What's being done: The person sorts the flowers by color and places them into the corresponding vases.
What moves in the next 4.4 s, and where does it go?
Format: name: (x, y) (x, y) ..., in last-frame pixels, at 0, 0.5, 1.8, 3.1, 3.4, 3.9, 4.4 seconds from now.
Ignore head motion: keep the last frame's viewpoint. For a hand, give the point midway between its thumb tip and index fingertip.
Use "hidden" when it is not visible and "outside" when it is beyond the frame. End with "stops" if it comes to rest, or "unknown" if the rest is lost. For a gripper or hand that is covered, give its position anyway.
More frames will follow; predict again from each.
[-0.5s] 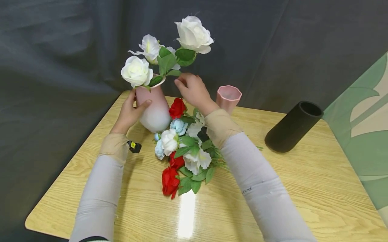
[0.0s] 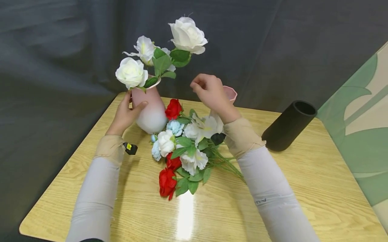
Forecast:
white iris with yellow center: (202, 128) (202, 128) (202, 128) (203, 128) (203, 126) (207, 122) (208, 117)
right hand: (196, 86) (213, 93) (223, 129) (221, 136) (222, 133) (224, 128) (223, 122)

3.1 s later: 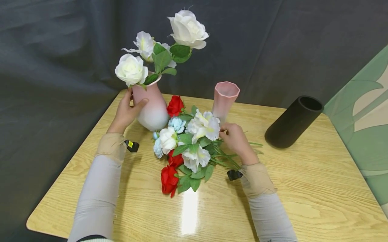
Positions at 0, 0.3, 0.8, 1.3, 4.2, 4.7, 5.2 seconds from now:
white iris with yellow center: (204, 126) (205, 124) (208, 119) (210, 114) hidden (213, 95) (216, 97)
right hand: (223, 133) (224, 131) (226, 125) (225, 120) unknown

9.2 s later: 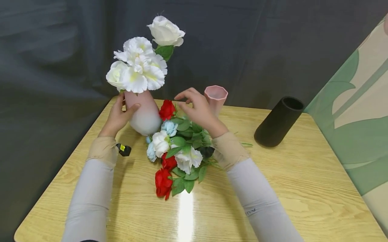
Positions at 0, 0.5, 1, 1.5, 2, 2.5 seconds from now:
white rose with leafy stem: (161, 143) (161, 143) (161, 143) (161, 143) (163, 142) (164, 133)
right hand: (181, 102) (213, 124) (213, 140) (210, 141) (214, 140) (216, 136)

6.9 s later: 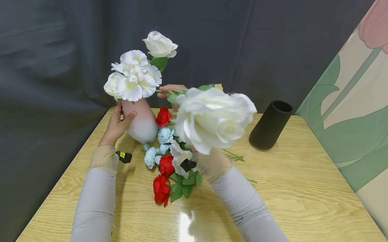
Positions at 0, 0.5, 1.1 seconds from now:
white rose with leafy stem: (213, 118) (228, 108) (197, 67)
right hand: (167, 93) (167, 91) (160, 81)

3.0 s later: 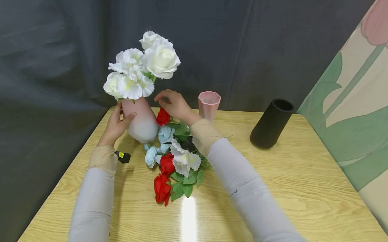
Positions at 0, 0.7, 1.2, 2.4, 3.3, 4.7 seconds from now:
white iris with yellow center: (185, 160) (185, 160) (185, 160) (185, 160) (185, 157) (192, 139)
right hand: (161, 101) (181, 100) (203, 106) (216, 136) (211, 145) (214, 135)

